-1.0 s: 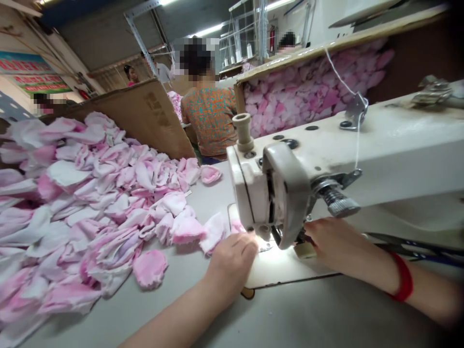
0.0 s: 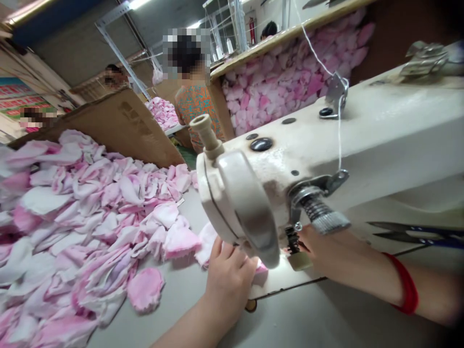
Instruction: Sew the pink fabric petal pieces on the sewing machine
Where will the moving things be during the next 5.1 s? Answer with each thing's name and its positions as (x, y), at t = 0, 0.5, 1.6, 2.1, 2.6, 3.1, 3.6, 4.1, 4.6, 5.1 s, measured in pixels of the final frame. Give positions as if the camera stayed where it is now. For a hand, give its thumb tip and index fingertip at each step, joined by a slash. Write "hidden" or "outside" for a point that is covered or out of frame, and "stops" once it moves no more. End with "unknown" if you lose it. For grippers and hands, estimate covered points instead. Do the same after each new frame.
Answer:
pink and white fabric petal: (258, 265) (260, 265) (249, 261) (242, 246) (240, 243) (240, 241) (243, 244) (244, 248) (244, 246) (242, 243)
left hand: (249, 257)/(256, 262) (250, 260)/(259, 263) (248, 254)/(253, 260) (255, 258)/(261, 254) (255, 256)/(261, 259) (253, 252)/(257, 267) (254, 258)/(261, 250) stops
right hand: (293, 240)/(303, 253) (298, 240)/(309, 255) (286, 258)/(294, 268) (294, 235)/(306, 250) unknown

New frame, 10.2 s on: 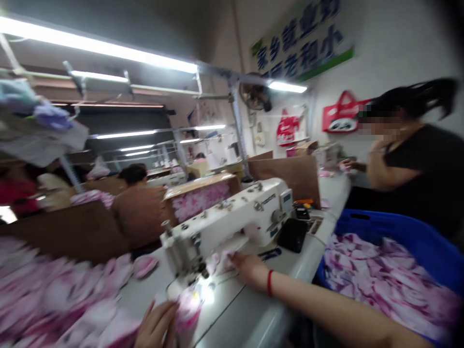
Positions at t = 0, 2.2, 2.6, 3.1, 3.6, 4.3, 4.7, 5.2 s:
metal tweezers: (228, 272) (218, 336) (222, 328) (227, 279) (220, 288) (209, 302) (210, 300) (212, 300)
pink and white fabric petal: hidden (187, 322) (187, 322) (190, 314) (195, 312) (197, 315) (198, 315) (197, 318)
small pale pink fabric piece: (225, 260) outside (194, 341) hidden hidden hidden hidden hidden
right hand: (234, 272)/(227, 263) outside/(221, 347) (223, 334)/(226, 342) (225, 284)/(231, 288) (219, 282)/(225, 282) (216, 293)/(222, 295) (216, 287)/(223, 288) (215, 289)/(223, 295)

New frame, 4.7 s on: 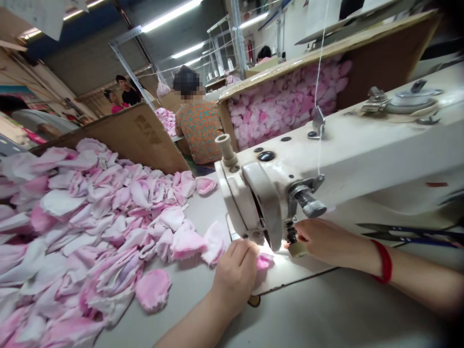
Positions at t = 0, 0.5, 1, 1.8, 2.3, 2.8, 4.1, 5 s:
metal tweezers: (281, 253) (281, 249) (280, 270) hidden hidden hidden hidden hidden
pink and white fabric petal: (261, 259) (258, 259) (252, 262) (260, 266) (260, 262) (259, 261) (245, 242) (256, 257)
right hand: (291, 240)/(305, 248) (287, 239)/(300, 251) (287, 259)/(300, 267) (292, 241)/(303, 250) (286, 238)/(292, 249) (289, 239)/(294, 251) (292, 240)/(302, 252) (299, 230)/(306, 248)

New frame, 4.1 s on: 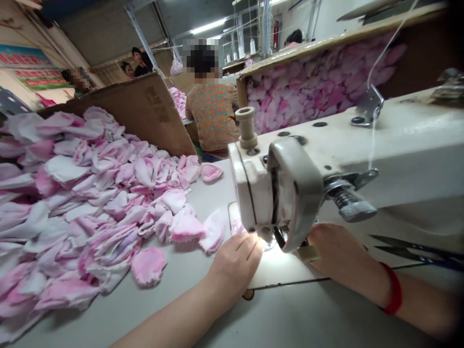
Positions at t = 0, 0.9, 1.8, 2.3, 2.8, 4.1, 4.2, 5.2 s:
metal tweezers: hidden hidden hidden (278, 295) (268, 305) (278, 285) (278, 283) (266, 309)
pink and white fabric petal: (244, 234) (255, 250) (242, 231) (249, 244) (257, 256) (259, 253) (260, 252) (255, 255)
left hand: (258, 251)/(264, 244) (255, 248)/(264, 246) (249, 255)/(263, 243) (244, 241)/(247, 246) (260, 258)/(263, 258) (263, 253)/(262, 252) (264, 254)/(262, 255) (256, 262)/(255, 264)
right hand: (295, 239)/(304, 253) (306, 231)/(311, 250) (299, 232)/(306, 248) (283, 267)/(270, 264) (269, 265)/(267, 277) (284, 267)/(265, 259) (283, 265)/(266, 257) (260, 273)/(256, 258)

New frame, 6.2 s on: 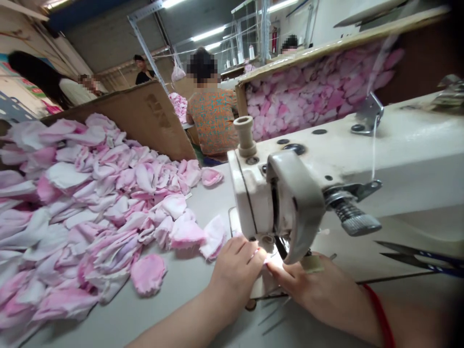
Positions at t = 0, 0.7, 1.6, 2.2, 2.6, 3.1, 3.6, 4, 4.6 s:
pink and white fabric petal: (263, 261) (261, 261) (255, 252) (258, 261) (257, 267) (258, 257) (249, 244) (247, 241) (242, 242)
left hand: (263, 261)/(264, 258) (255, 258)/(259, 258) (247, 264)/(259, 254) (259, 257)/(262, 261) (259, 262)/(265, 262) (258, 261)/(264, 258) (261, 267)/(269, 256) (260, 261)/(265, 256) (257, 266)/(267, 258)

